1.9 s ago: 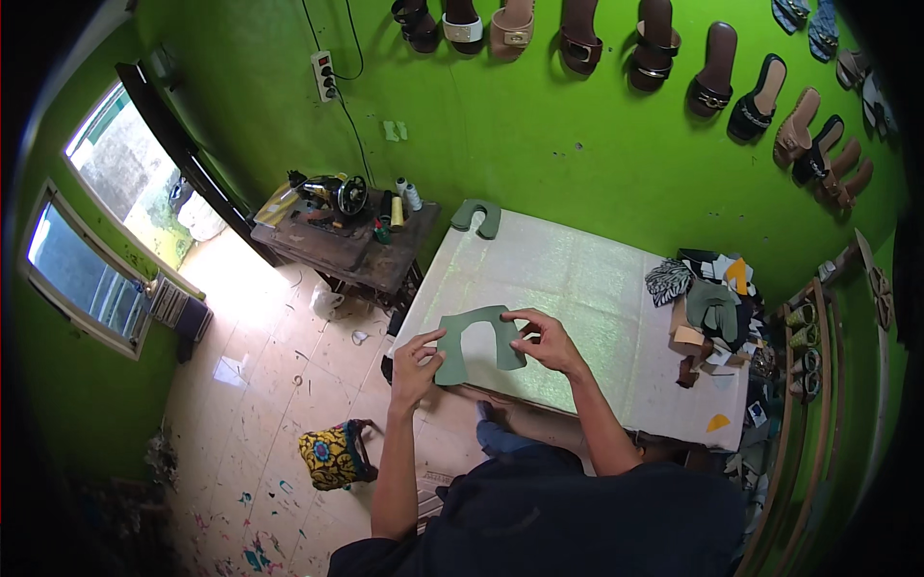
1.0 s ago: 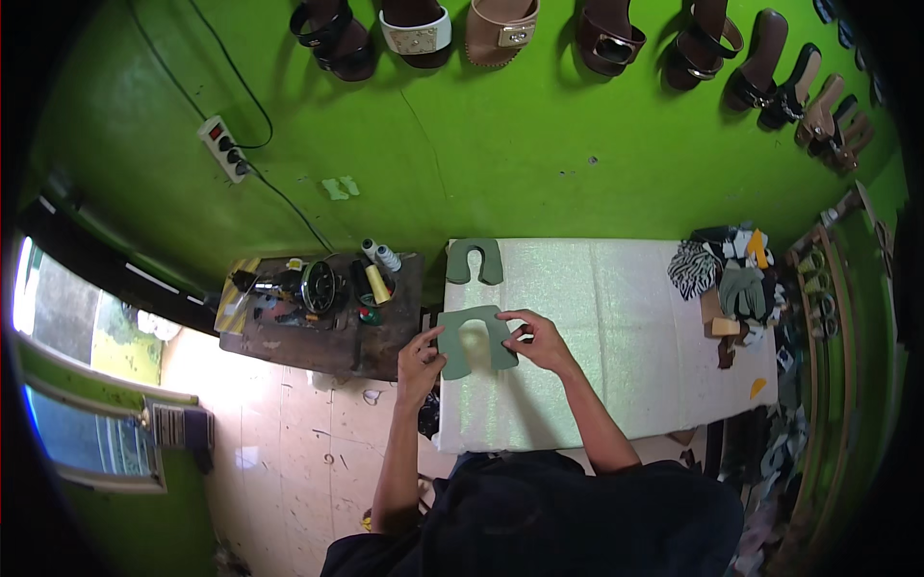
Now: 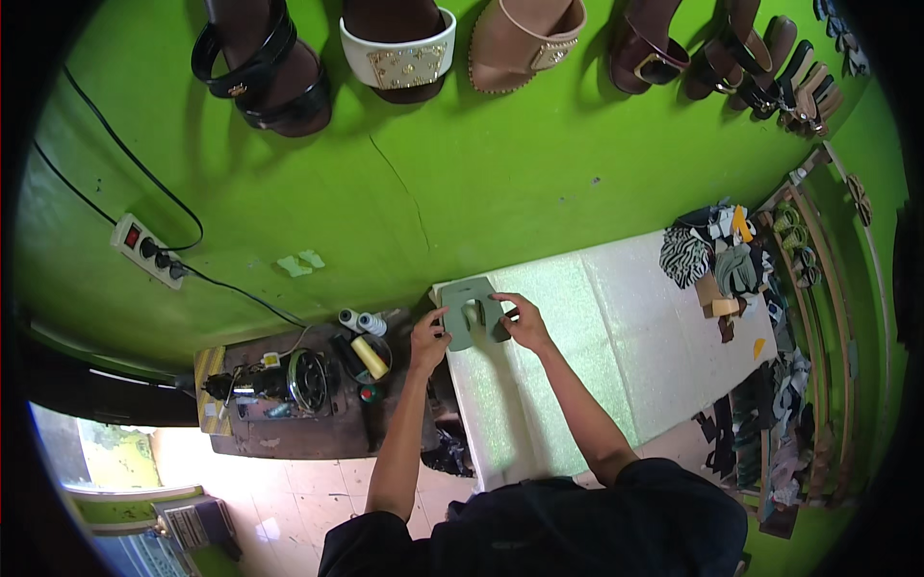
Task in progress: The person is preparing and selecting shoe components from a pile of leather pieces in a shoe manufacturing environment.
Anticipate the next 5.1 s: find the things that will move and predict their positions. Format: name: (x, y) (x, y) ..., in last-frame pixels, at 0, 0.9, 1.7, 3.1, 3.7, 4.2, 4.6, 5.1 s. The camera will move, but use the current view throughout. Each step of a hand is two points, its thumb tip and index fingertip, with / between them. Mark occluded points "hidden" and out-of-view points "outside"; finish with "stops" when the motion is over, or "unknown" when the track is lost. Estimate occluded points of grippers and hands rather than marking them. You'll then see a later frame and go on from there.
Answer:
left hand: (449, 337)/(444, 310) (451, 324)/(448, 299) (456, 327)/(449, 299) (708, 407)/(702, 390) (754, 356)/(744, 344) (747, 303)/(734, 294) (725, 285)/(719, 275) (721, 278)/(722, 266)
right hand: (501, 320)/(491, 296) (494, 311)/(487, 286) (491, 324)/(492, 300) (742, 431)/(744, 410) (770, 378)/(770, 361) (769, 316)/(765, 305) (748, 286)/(747, 273) (735, 269)/(737, 254)

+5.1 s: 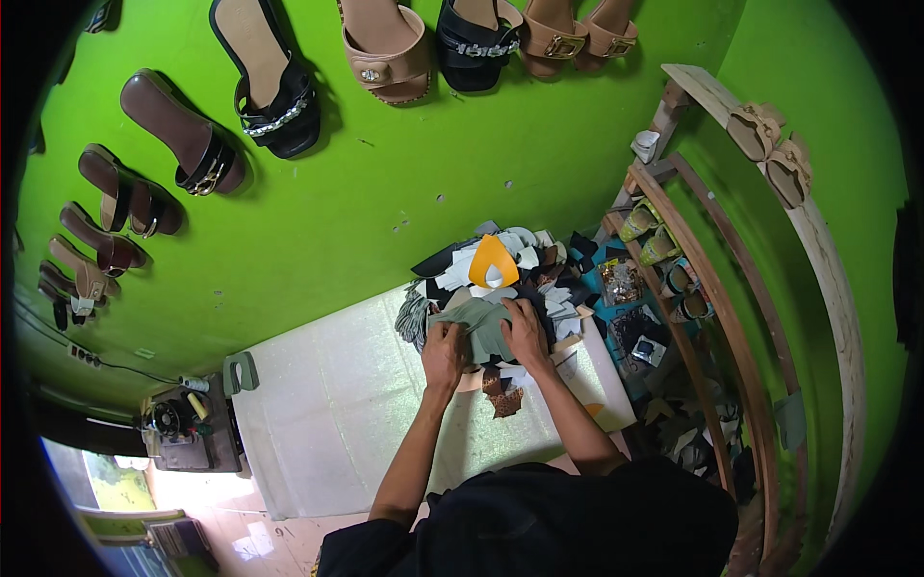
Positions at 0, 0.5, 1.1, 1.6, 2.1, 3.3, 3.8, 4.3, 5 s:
green U-shaped leather piece: (476, 313) (479, 312) (433, 370) (339, 443) (257, 500) (206, 426) (207, 419) (210, 394) (240, 357)
left hand: (462, 343)/(459, 329) (468, 344)/(468, 326) (417, 379)/(395, 371) (332, 470)/(322, 456) (279, 529)/(263, 510) (218, 457)/(207, 436) (211, 450)/(205, 428) (216, 423)/(210, 402) (240, 384)/(235, 366)
right hand: (504, 324)/(506, 303) (503, 325)/(507, 318) (470, 368)/(470, 355) (382, 443)/(365, 435) (300, 511)/(270, 493) (236, 450)/(218, 426) (237, 446)/(222, 423) (235, 418)/(221, 396) (261, 375)/(251, 356)

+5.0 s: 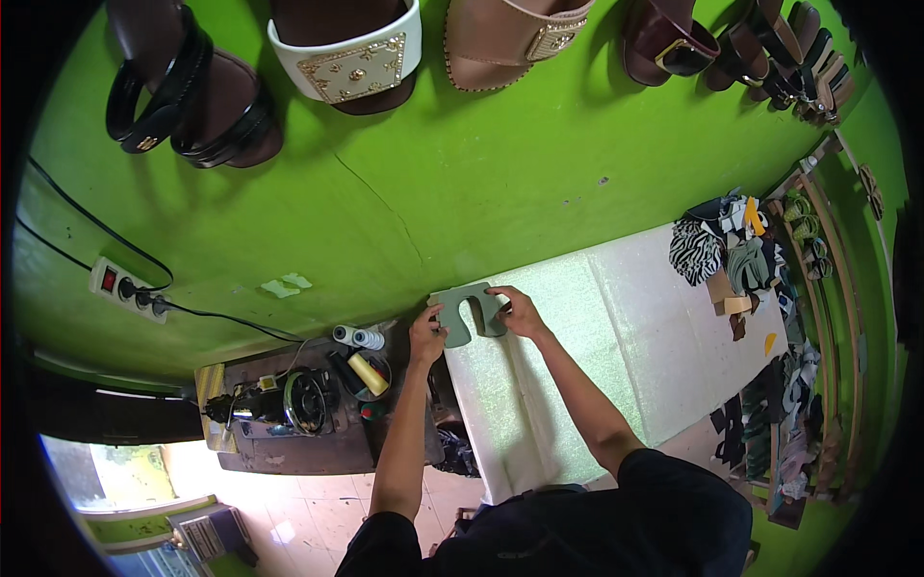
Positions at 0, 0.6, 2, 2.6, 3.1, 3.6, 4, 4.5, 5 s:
left hand: (447, 332)/(442, 306) (452, 339)/(450, 308) (520, 428)/(524, 406) (727, 425)/(720, 409) (763, 390)/(752, 376) (756, 323)/(747, 315) (747, 291)/(738, 287) (725, 282)/(720, 270) (732, 275)/(731, 272)
right hand: (500, 316)/(488, 290) (501, 324)/(487, 296) (623, 428)/(631, 397) (749, 438)/(754, 414) (776, 404)/(780, 384) (782, 334)/(784, 317) (772, 292)/(770, 279) (753, 271)/(753, 256) (746, 271)/(748, 262)

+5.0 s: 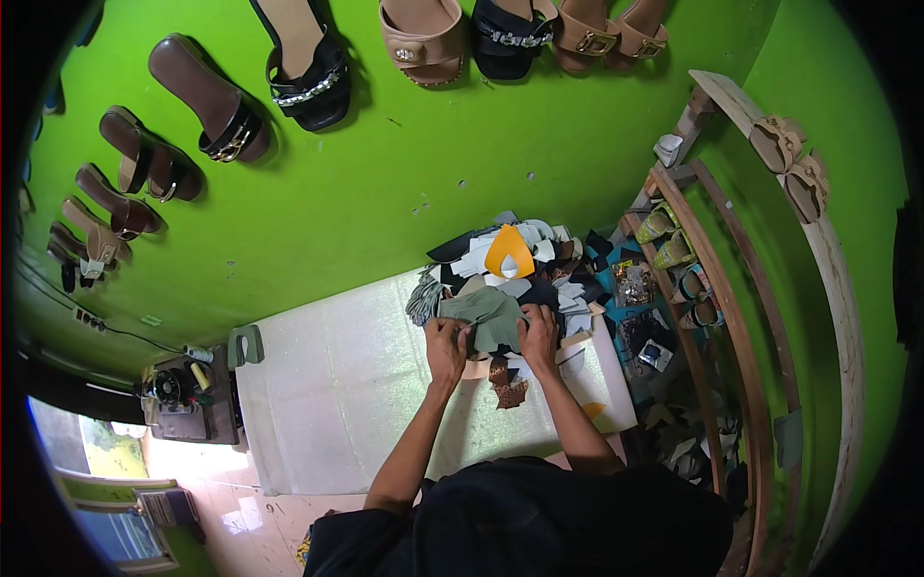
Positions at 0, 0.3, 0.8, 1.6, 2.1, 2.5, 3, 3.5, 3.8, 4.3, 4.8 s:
green U-shaped leather piece: (484, 304) (484, 304) (436, 353) (274, 497) (232, 488) (208, 449) (203, 407) (208, 388) (217, 361) (243, 330) (251, 331)
left hand: (465, 332)/(462, 328) (461, 326)/(455, 322) (405, 381)/(394, 370) (292, 524)/(281, 507) (252, 519)/(239, 502) (226, 484)/(215, 465) (211, 441)/(204, 419) (211, 417)/(208, 395) (220, 391)/(216, 371) (240, 359)/(238, 339) (249, 359)/(248, 341)
right hand: (521, 322)/(526, 311) (529, 312)/(534, 309) (485, 353)/(482, 341) (327, 501)/(305, 488) (275, 493)/(256, 478) (243, 459)/(229, 444) (233, 428)/(222, 411) (236, 412)/(228, 394) (241, 385)/(234, 369) (263, 350)/(258, 338) (272, 350)/(268, 338)

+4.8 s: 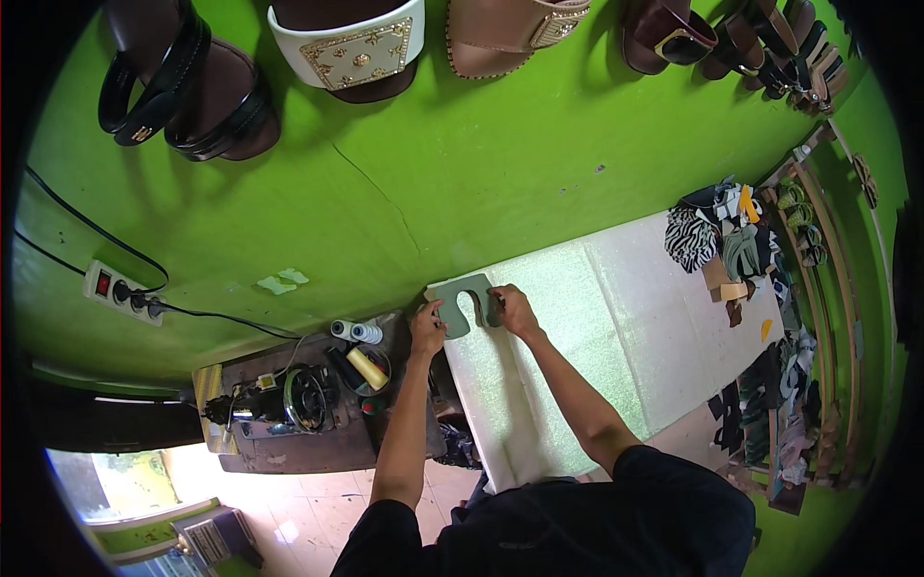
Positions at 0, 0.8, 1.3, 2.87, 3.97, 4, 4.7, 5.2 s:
left hand: (446, 327)/(442, 301) (455, 331)/(448, 299) (449, 366)/(451, 351) (740, 374)/(730, 367) (736, 271)/(726, 271) (734, 269)/(724, 268) (714, 262)/(708, 256) (720, 263)/(717, 248)
right hand: (499, 306)/(490, 291) (495, 319)/(493, 296) (522, 354)/(529, 332) (760, 400)/(757, 384) (760, 280)/(755, 270) (758, 276)/(754, 266) (740, 262)/(742, 249) (753, 255)/(754, 251)

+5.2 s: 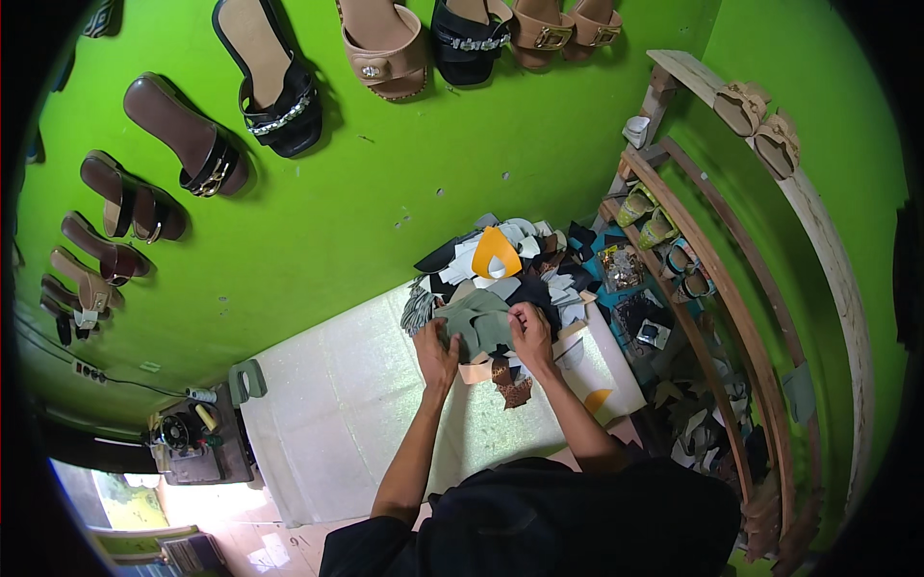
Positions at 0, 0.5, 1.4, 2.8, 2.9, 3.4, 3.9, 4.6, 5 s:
green U-shaped leather piece: (476, 304) (470, 312) (327, 453) (229, 447) (226, 442) (224, 432) (230, 394) (249, 364) (249, 365)
left hand: (456, 337)/(443, 321) (453, 348)/(450, 335) (334, 489)/(324, 471) (241, 480)/(233, 462) (238, 473)/(230, 456) (232, 460)/(226, 443) (236, 420)/(232, 403) (253, 392)/(249, 376) (252, 395)/(247, 379)
right hand: (512, 320)/(514, 315) (505, 324)/(508, 318) (382, 466)/(361, 444) (263, 462)/(250, 443) (261, 461)/(247, 440) (256, 456)/(246, 434) (256, 413)/(247, 395) (275, 379)/(267, 364) (278, 385)/(270, 368)

